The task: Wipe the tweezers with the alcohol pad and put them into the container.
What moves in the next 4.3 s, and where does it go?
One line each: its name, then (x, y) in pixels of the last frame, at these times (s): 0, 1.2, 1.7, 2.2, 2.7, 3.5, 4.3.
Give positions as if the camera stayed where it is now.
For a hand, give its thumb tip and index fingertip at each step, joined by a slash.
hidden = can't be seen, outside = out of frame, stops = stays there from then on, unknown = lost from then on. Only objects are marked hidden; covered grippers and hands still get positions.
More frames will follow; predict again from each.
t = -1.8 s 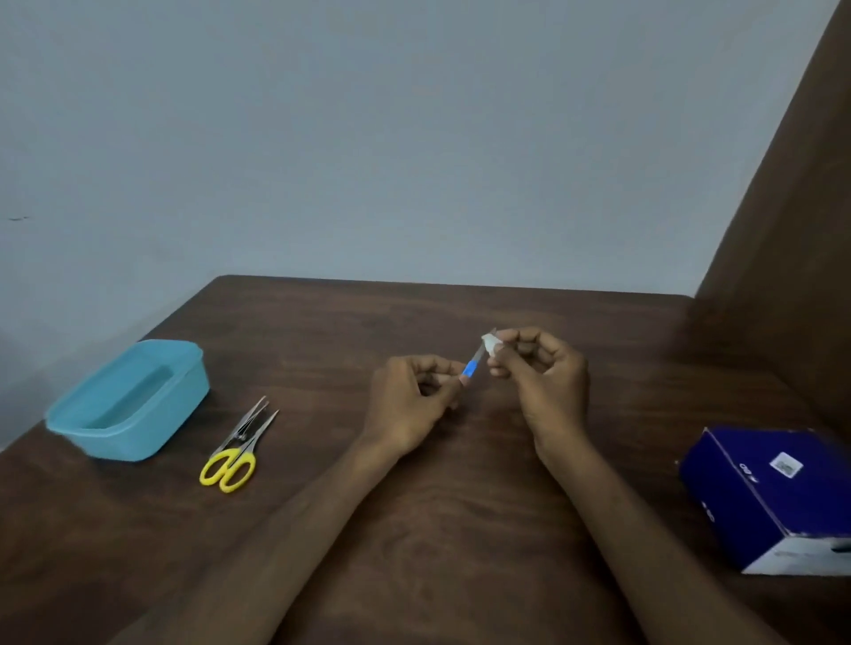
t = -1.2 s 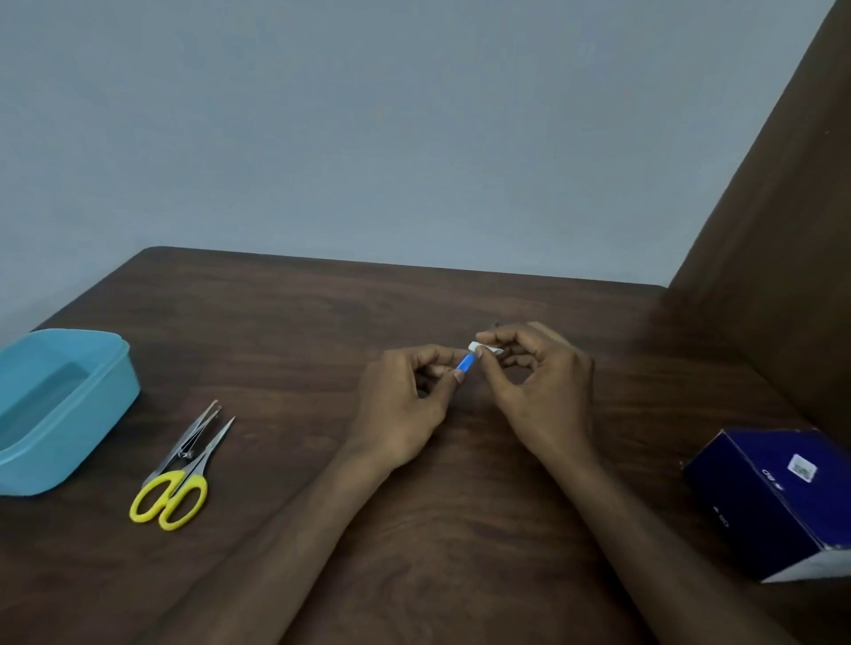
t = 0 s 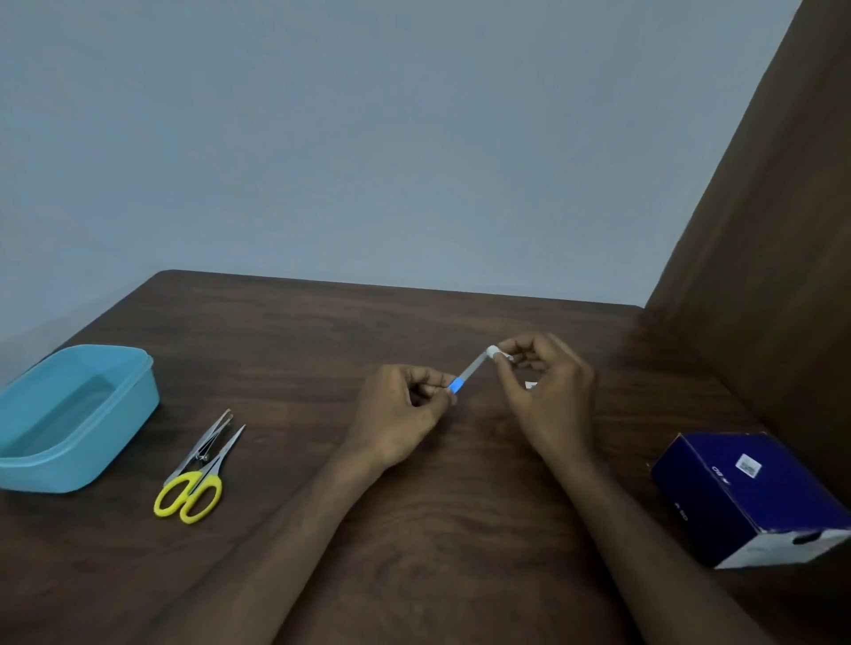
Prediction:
metal nail file with blue handle: (465, 375) (456, 390) (460, 380) (463, 365) (461, 362) (462, 383) (465, 371)
white alcohol pad: (495, 351) (454, 383) (462, 370) (502, 347) (508, 341) (458, 371) (510, 343)
right hand: (504, 356)/(505, 353) (466, 386)/(469, 361) (470, 369)/(481, 352) (509, 353)/(524, 338) (517, 347)/(532, 336) (470, 372)/(476, 361) (515, 341)/(523, 338)

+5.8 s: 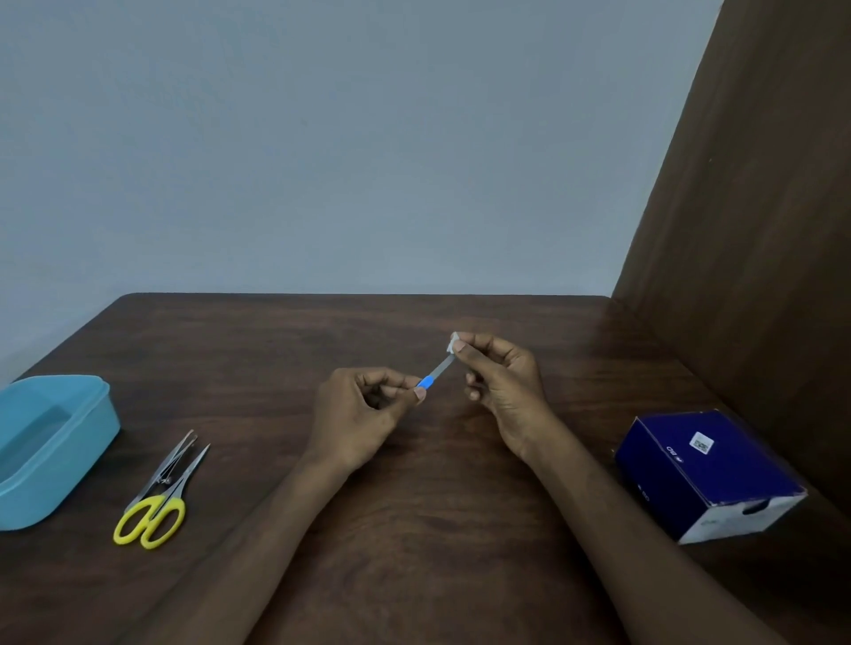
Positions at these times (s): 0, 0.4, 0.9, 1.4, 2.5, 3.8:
metal nail file with blue handle: (433, 375) (424, 358) (419, 352) (408, 370) (410, 379) (428, 357)
white alcohol pad: (455, 343) (475, 331) (421, 363) (427, 374) (422, 377) (437, 342)
left hand: (423, 390)/(421, 386) (413, 377)/(411, 374) (417, 374)/(410, 379) (403, 380)/(408, 342) (402, 381)/(405, 375) (418, 371)/(421, 367)
right hand: (453, 347)/(453, 343) (471, 336)/(477, 330) (419, 366)/(418, 367) (422, 372)/(431, 374) (425, 378)/(426, 373) (430, 354)/(432, 359)

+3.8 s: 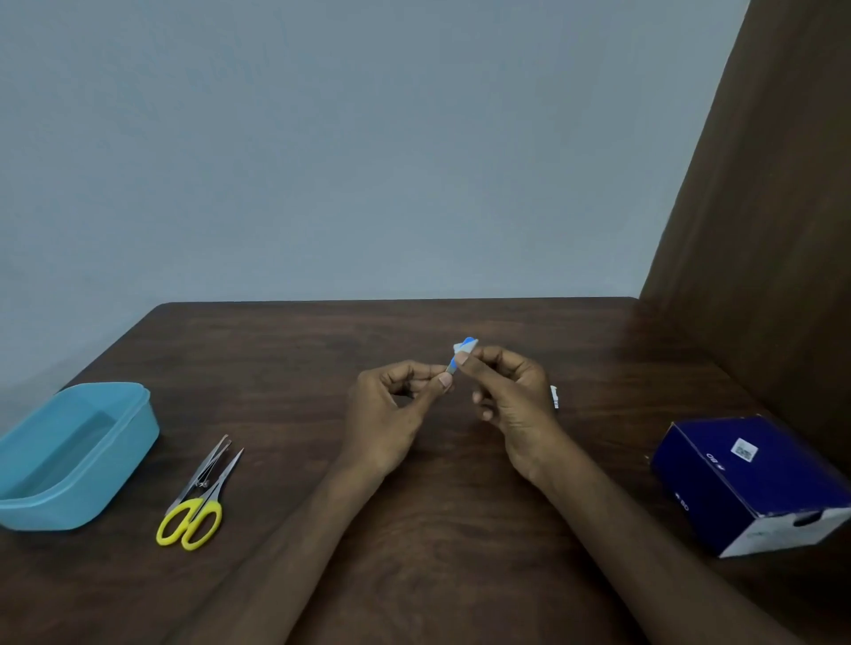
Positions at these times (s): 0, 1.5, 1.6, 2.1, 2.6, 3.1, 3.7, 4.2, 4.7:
metal nail file with blue handle: (455, 363) (459, 383) (463, 389) (462, 395) (462, 358) (466, 360) (426, 357) (360, 389) (45, 403)
white alcohol pad: (464, 347) (479, 357) (483, 367) (473, 387) (458, 365) (458, 366) (469, 354) (404, 419) (367, 457)
left hand: (445, 377)/(448, 373) (449, 390)/(453, 389) (454, 394)/(456, 392) (453, 393)/(451, 388) (447, 376)/(450, 375) (451, 384)/(453, 384) (423, 368)/(425, 369) (353, 401)/(356, 396) (44, 419)/outside
right hand: (457, 360)/(459, 364) (475, 360)/(477, 362) (480, 371)/(485, 371) (471, 388)/(474, 379) (457, 370)/(459, 376) (455, 371)/(460, 378) (462, 359)/(466, 360) (403, 422)/(430, 418) (368, 457)/(379, 452)

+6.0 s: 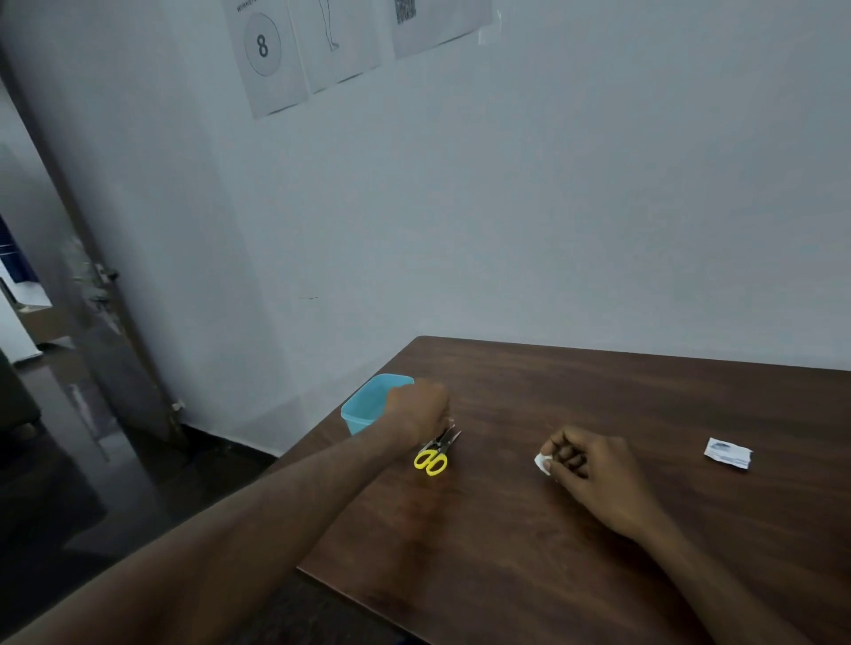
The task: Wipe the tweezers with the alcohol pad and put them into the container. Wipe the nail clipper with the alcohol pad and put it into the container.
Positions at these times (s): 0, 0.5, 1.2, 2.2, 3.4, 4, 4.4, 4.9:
white alcohol pad: (543, 463) (549, 453) (618, 414) (602, 422) (602, 422) (603, 421) stops
metal tweezers: hidden (441, 426) (588, 412) (593, 410) (596, 414) (594, 410) (596, 409) (590, 401)
left hand: (441, 414)/(434, 419) (453, 387)/(440, 396) (577, 395)/(569, 387) (584, 403)/(586, 404) (588, 407)/(591, 408) (581, 401)/(585, 403) (573, 395)/(578, 397) (561, 386)/(566, 382)
right hand: (541, 462)/(544, 461) (550, 455)/(543, 430) (616, 410)/(618, 409) (596, 417)/(603, 415) (596, 415)/(605, 421) (599, 414)/(606, 420) stops

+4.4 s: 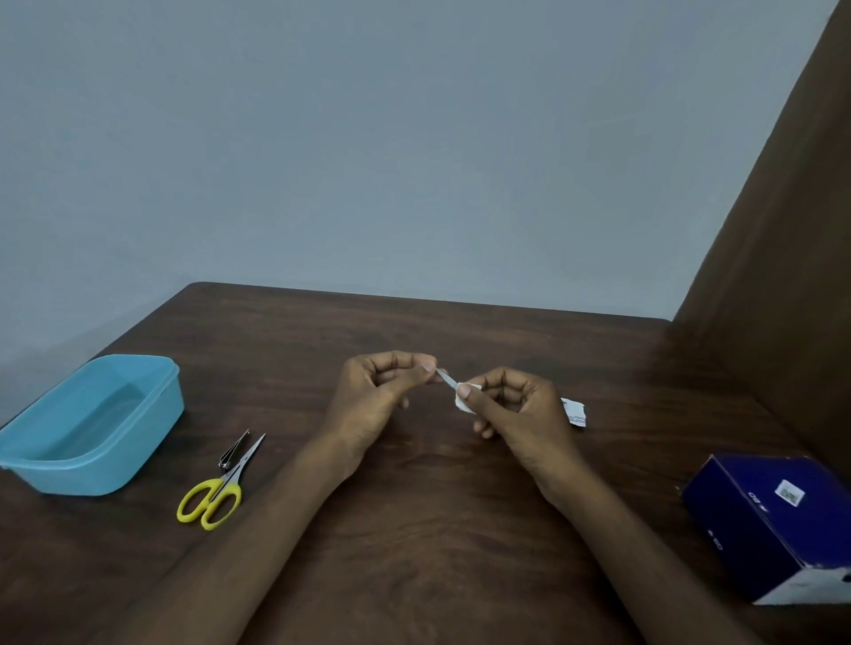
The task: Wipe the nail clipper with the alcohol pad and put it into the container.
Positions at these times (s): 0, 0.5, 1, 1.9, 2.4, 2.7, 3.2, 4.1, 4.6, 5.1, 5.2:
white alcohol pad: (467, 398) (466, 397) (464, 404) (468, 395) (462, 399) (460, 397) (495, 382) (507, 351) (479, 370) (477, 393) (477, 398)
metal tweezers: (451, 382) (443, 371) (437, 374) (436, 368) (446, 378) (454, 408) (488, 376) (483, 378) (479, 374) (485, 381) (487, 383)
left hand: (424, 367)/(429, 367) (408, 355)/(413, 349) (411, 355)/(419, 343) (410, 353)/(411, 350) (428, 359)/(430, 353) (442, 373)/(446, 367) (467, 408)/(471, 405) (458, 401)/(462, 403) (455, 399)/(460, 399) (460, 410)/(463, 413) (460, 411)/(463, 412)
right hand: (464, 389)/(469, 396) (463, 388)/(466, 394) (460, 395)/(462, 392) (465, 387)/(467, 389) (463, 387)/(460, 394) (458, 388)/(453, 401) (496, 370)/(489, 372) (510, 358)/(518, 358) (485, 377)/(502, 354) (470, 399)/(466, 373) (469, 403)/(468, 386)

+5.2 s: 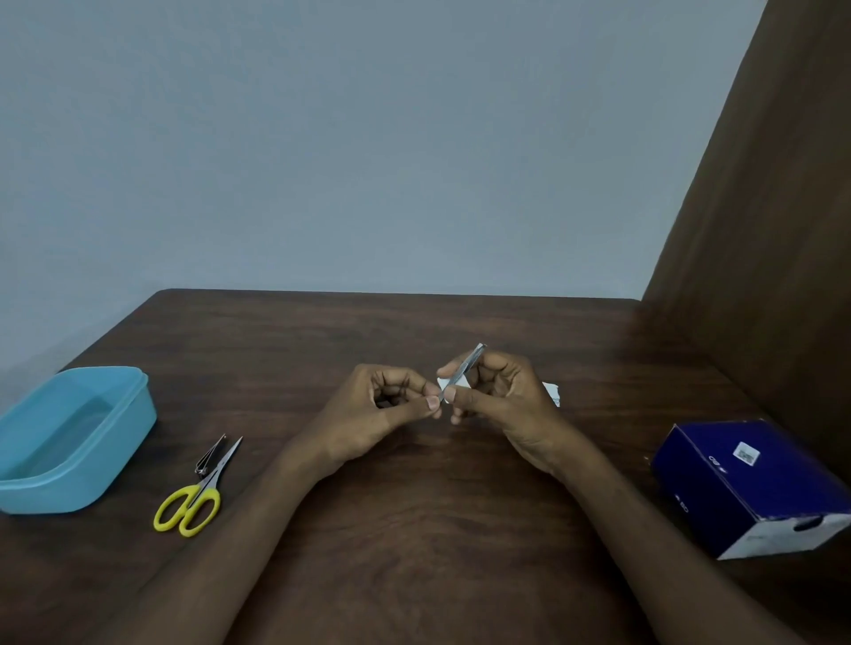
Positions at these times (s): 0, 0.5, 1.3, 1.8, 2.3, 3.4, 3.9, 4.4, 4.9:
white alcohol pad: (451, 386) (461, 379) (500, 339) (434, 370) (493, 335) (465, 343) (456, 350) (437, 368) (484, 333)
metal tweezers: (460, 371) (465, 371) (454, 360) (455, 360) (449, 353) (446, 362) stops
left hand: (435, 400)/(439, 401) (437, 396)/(442, 401) (427, 383)/(431, 393) (429, 382)/(430, 390) (421, 377)/(424, 386) (421, 385)/(424, 389) stops
right hand: (443, 392)/(442, 375) (458, 387)/(462, 387) (498, 340)/(499, 343) (439, 376)/(450, 381) (489, 341)/(506, 347) (472, 350)/(474, 342) (463, 354)/(461, 355) (440, 376)/(449, 377) (487, 339)/(494, 346)

